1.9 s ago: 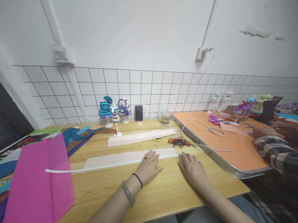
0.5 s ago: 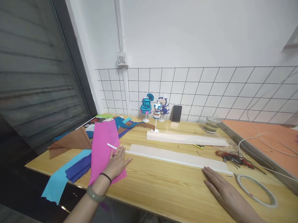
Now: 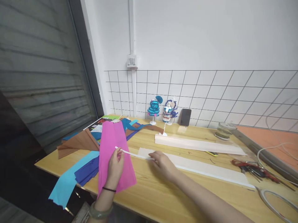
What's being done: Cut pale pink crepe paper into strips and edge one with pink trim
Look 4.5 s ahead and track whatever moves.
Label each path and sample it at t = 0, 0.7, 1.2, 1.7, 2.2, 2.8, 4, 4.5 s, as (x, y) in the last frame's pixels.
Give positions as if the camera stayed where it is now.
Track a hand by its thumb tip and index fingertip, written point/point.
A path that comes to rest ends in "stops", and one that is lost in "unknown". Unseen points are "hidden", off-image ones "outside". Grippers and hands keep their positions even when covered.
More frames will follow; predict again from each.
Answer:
long white tape strip: (171, 165) (173, 163) (181, 168) (185, 169) (186, 169) (192, 171) (184, 168) (180, 167)
left hand: (123, 152)/(122, 147) (122, 154)/(120, 148) (122, 156)/(122, 150) (128, 157)/(128, 154) (133, 160)/(138, 155) (134, 162)/(139, 157) (132, 162)/(135, 154) (133, 162)/(136, 154)
right hand: (153, 160)/(149, 156) (124, 152)/(123, 151) (138, 155)/(132, 156) (153, 159)/(147, 161) (154, 159)/(148, 160) (167, 163)/(161, 164) (158, 168)/(152, 159) (145, 168)/(147, 148)

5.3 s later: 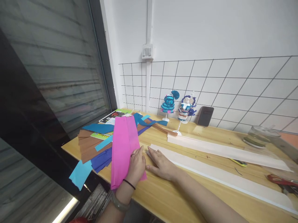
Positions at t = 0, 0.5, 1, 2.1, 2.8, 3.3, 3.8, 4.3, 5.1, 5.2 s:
bright pink crepe paper sheet: (125, 146) (125, 146) (127, 147) (161, 115) (205, 202) (206, 203) (183, 164) (174, 170) (174, 175) (174, 175)
long white tape strip: (195, 173) (203, 176) (223, 180) stops
left hand: (142, 156)/(144, 147) (141, 157)/(142, 145) (125, 152)/(116, 140) (153, 103)/(154, 99) (216, 217)/(206, 198) (169, 160)/(168, 155) (161, 125)/(162, 118) (150, 133)/(147, 127) (181, 168)/(176, 162) (180, 168)/(174, 162)
right hand: (147, 168)/(147, 147) (191, 179)/(189, 158) unknown

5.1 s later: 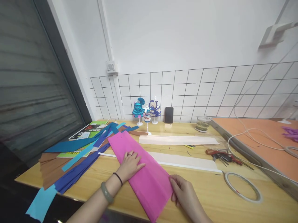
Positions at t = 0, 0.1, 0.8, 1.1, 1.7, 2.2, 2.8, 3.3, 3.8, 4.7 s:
bright pink crepe paper sheet: (142, 172) (142, 172) (139, 171) (140, 171) (139, 170) (139, 170) (134, 173) (142, 171) (158, 178) (155, 179)
left hand: (145, 164)/(143, 160) (144, 164)/(142, 160) (142, 154)/(147, 156) (136, 149)/(140, 149) (119, 147)/(113, 140) (118, 144)/(114, 137) (114, 149)/(112, 142) (116, 161)/(116, 157) (126, 180)/(124, 184) (164, 173)/(160, 172)
right hand: (170, 177)/(166, 182) (170, 178)/(165, 180) (166, 187)/(161, 187) (166, 186)/(161, 185) (166, 185)/(162, 186) (166, 186)/(162, 186) (165, 186)/(167, 196) (176, 172)/(176, 177) (196, 168)/(200, 173) (185, 165)/(183, 168)

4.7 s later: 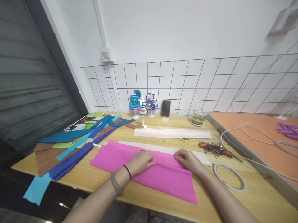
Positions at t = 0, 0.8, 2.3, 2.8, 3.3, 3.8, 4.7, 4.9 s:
bright pink crepe paper sheet: (147, 169) (144, 170) (141, 169) (140, 169) stops
left hand: (155, 164)/(152, 163) (150, 152)/(150, 149) (147, 151)/(152, 155) (147, 151)/(151, 157) stops
right hand: (176, 157)/(174, 159) (176, 156)/(174, 154) (187, 157)/(181, 160) (187, 158)/(180, 159) (186, 157)/(181, 161) (184, 158)/(182, 162) (186, 158)/(180, 156) (183, 157)/(180, 157)

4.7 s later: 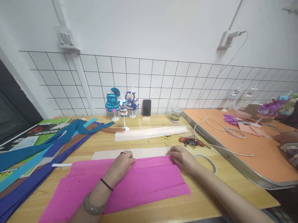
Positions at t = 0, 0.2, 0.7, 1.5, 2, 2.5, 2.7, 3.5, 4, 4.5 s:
bright pink crepe paper sheet: (123, 183) (124, 183) (124, 184) (122, 184) (122, 184) (125, 184) (125, 182) (129, 182) stops
left hand: (132, 160)/(135, 165) (133, 160)/(135, 165) (132, 160)/(135, 165) (132, 160)/(134, 166) (132, 159)/(133, 167) (133, 160)/(134, 166) (134, 161)/(134, 166) (126, 161)/(125, 163) (94, 165)/(93, 169) (80, 169)/(83, 170)
right hand: (172, 157)/(166, 155) (169, 157)/(166, 157) (169, 159)/(166, 159) (170, 160)/(168, 160) (175, 159)/(172, 160) (161, 158)/(152, 153) (144, 172)/(137, 162) (142, 175)/(139, 163) stops

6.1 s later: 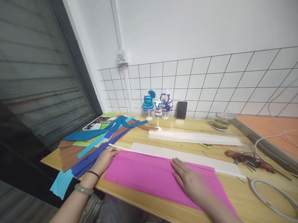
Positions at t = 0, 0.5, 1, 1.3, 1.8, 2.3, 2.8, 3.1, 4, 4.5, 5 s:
left hand: (114, 153)/(121, 154) (150, 159)/(150, 149) (159, 168)/(157, 157) (151, 167)/(146, 154) (142, 163)/(134, 153) (134, 159)/(127, 151) (153, 162)/(149, 151) (171, 171)/(167, 157) (134, 159)/(129, 147) (173, 175)/(167, 158) (131, 160)/(127, 149)

